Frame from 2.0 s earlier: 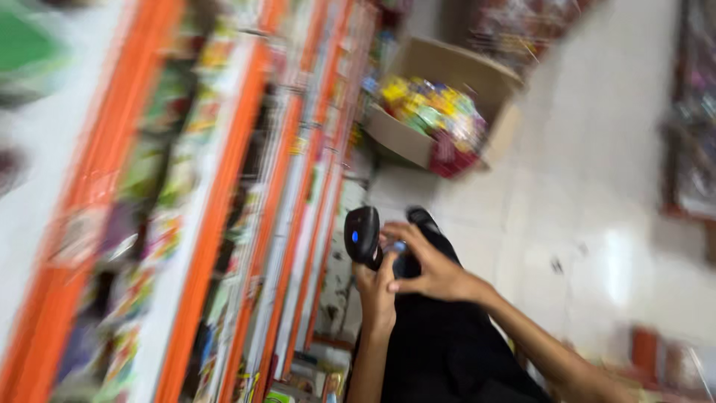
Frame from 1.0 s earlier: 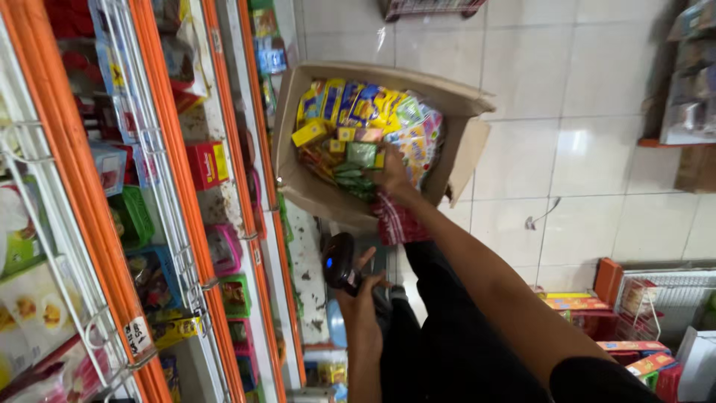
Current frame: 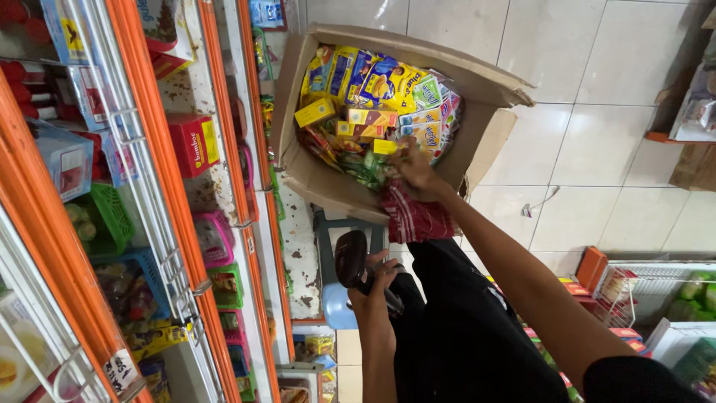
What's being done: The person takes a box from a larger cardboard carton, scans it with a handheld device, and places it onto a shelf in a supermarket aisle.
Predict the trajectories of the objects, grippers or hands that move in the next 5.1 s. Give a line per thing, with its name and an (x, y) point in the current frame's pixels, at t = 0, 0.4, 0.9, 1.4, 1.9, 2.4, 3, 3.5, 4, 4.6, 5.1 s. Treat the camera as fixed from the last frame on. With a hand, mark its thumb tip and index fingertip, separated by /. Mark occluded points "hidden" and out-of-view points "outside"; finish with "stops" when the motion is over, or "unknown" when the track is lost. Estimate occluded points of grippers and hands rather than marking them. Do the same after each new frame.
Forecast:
black handheld barcode scanner: (351, 260) (350, 262) (372, 284) outside outside outside outside outside outside outside outside
yellow Maizena cornstarch box: (385, 147) (379, 157) (476, 188) (465, 289) (495, 344) outside outside hidden hidden hidden hidden
left hand: (382, 264)/(376, 253) (383, 264)/(377, 254) (405, 306)/(393, 277) outside outside outside outside unknown
right hand: (387, 161)/(388, 153) (384, 167)/(389, 146) (510, 170)/(483, 161) (497, 254)/(450, 259) (523, 323)/(471, 303) outside outside unknown

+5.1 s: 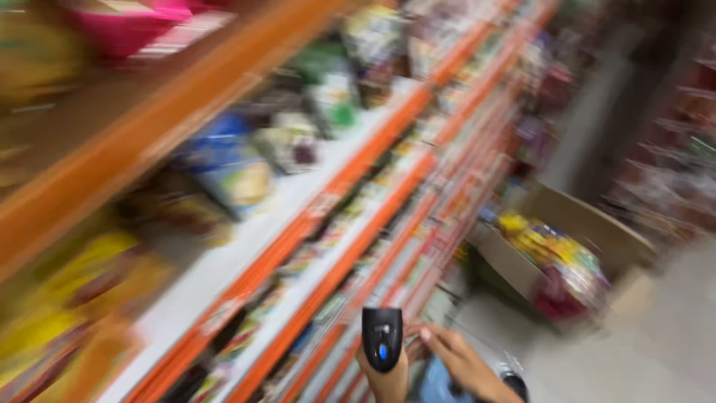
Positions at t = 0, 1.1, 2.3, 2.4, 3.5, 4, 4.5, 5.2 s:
black handheld barcode scanner: (381, 338) (528, 242) (514, 260) (511, 258) (553, 309) (509, 301) (344, 342) outside
yellow Maizena cornstarch box: hidden (537, 200) (564, 212) (570, 209) (578, 259) (538, 257) (380, 287) (167, 246)
left hand: (405, 332)/(393, 321) (541, 253)/(536, 248) (530, 272)/(527, 263) (526, 270)/(521, 262) (565, 328)/(569, 316) (533, 316)/(521, 302) (379, 328)/(360, 320) outside
right hand: (424, 336)/(404, 337) (558, 247)/(554, 240) (568, 233)/(572, 232) (574, 234)/(571, 227) (595, 256)/(568, 252) (554, 251)/(531, 255) (390, 303)/(377, 279) (175, 267)/(180, 231)

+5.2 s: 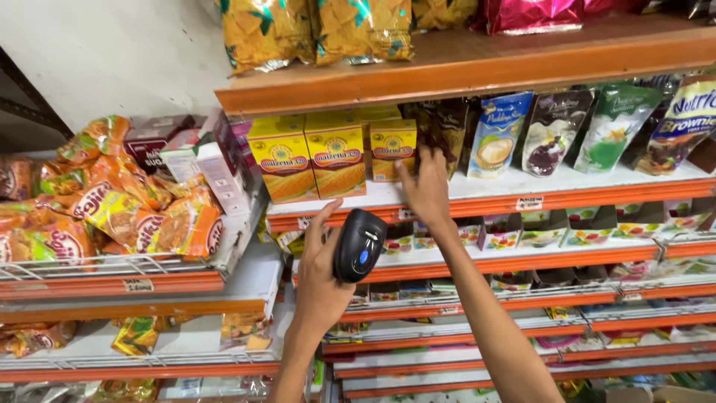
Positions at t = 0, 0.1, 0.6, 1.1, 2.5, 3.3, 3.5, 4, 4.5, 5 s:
black handheld barcode scanner: (358, 245) (356, 237) (375, 233) (419, 313) outside outside outside outside outside (574, 402)
yellow Maizena cornstarch box: (393, 149) (383, 148) (369, 144) (395, 149) stops
yellow Maizena cornstarch box: hidden hidden hidden hidden outside outside outside outside outside (630, 383)
left hand: (360, 257)/(354, 221) (358, 256)/(353, 220) (356, 256)/(365, 220) (437, 310)/(429, 288) outside outside outside outside outside outside
right hand: (396, 163)/(415, 145) (390, 165)/(410, 147) (373, 162)/(394, 140) (530, 339)/(535, 337) outside outside outside outside outside/(591, 399) (662, 390)/(627, 371)

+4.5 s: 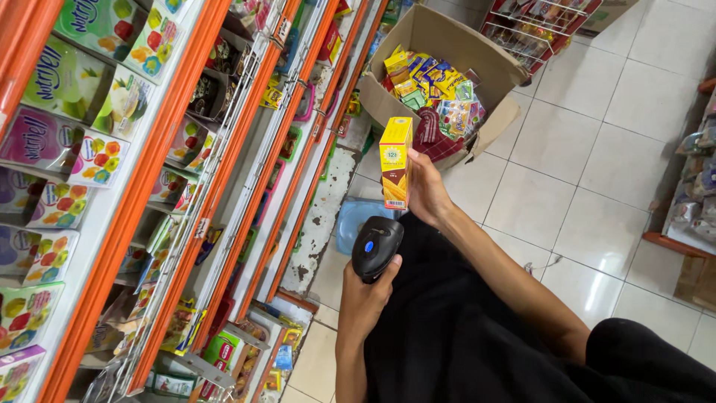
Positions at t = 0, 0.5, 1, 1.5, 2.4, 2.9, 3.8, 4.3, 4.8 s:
black handheld barcode scanner: (376, 247) (369, 193) (309, 142) (193, 328) outside outside (347, 194) (398, 119) (391, 130)
yellow Maizena cornstarch box: (395, 163) (397, 111) (335, 81) (175, 212) outside outside hidden hidden hidden
yellow Maizena cornstarch box: (397, 62) (397, 62) (397, 62) (397, 62) (397, 62) (397, 62) (397, 62) (397, 62) (424, 91)
left hand: (400, 258)/(391, 270) (396, 199)/(394, 205) (352, 123)/(312, 122) (219, 271)/(220, 289) outside outside (369, 203)/(368, 201) (414, 135)/(415, 125) (407, 143)/(397, 134)
right hand: (413, 150)/(387, 157) (415, 97)/(391, 103) (365, 78)/(343, 76) (221, 222)/(186, 207) outside outside (450, 170)/(438, 157) (459, 151)/(458, 148) (421, 108)/(425, 96)

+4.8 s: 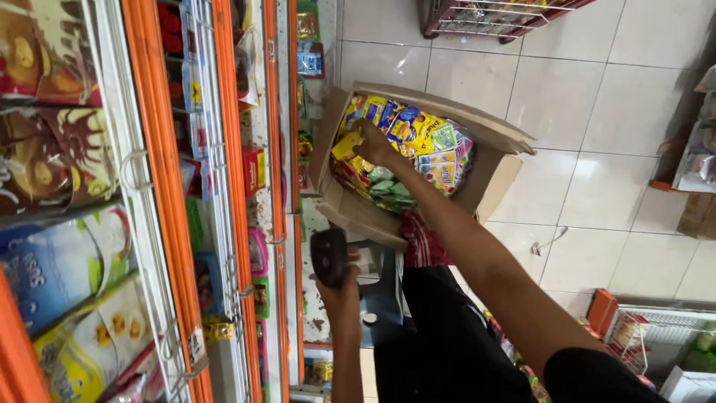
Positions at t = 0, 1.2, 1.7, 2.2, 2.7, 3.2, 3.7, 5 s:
black handheld barcode scanner: (329, 256) (342, 359) outside outside outside outside outside outside
yellow Maizena cornstarch box: (347, 146) (406, 294) outside outside outside outside outside (395, 279)
left hand: (355, 268)/(339, 254) (371, 370)/(357, 347) outside outside outside outside outside outside
right hand: (353, 148)/(351, 131) (436, 230)/(401, 231) (345, 366)/(337, 390) (366, 383)/(355, 395) (394, 385)/(381, 387) (416, 379)/(398, 378) (417, 381)/(404, 378) (416, 197)/(381, 186)

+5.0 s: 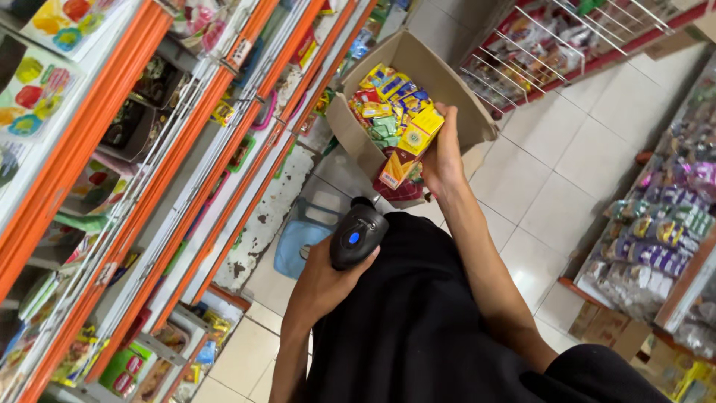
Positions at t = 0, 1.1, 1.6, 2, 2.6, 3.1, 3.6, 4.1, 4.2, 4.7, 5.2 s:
black handheld barcode scanner: (358, 236) (176, 302) outside outside outside hidden hidden outside outside outside (193, 361)
yellow Maizena cornstarch box: (411, 147) (218, 217) outside outside hidden hidden hidden hidden hidden hidden hidden
left hand: (377, 251)/(369, 237) (220, 263)/(207, 268) outside outside outside unknown
right hand: (452, 108)/(427, 104) (243, 177)/(209, 191) outside outside unknown

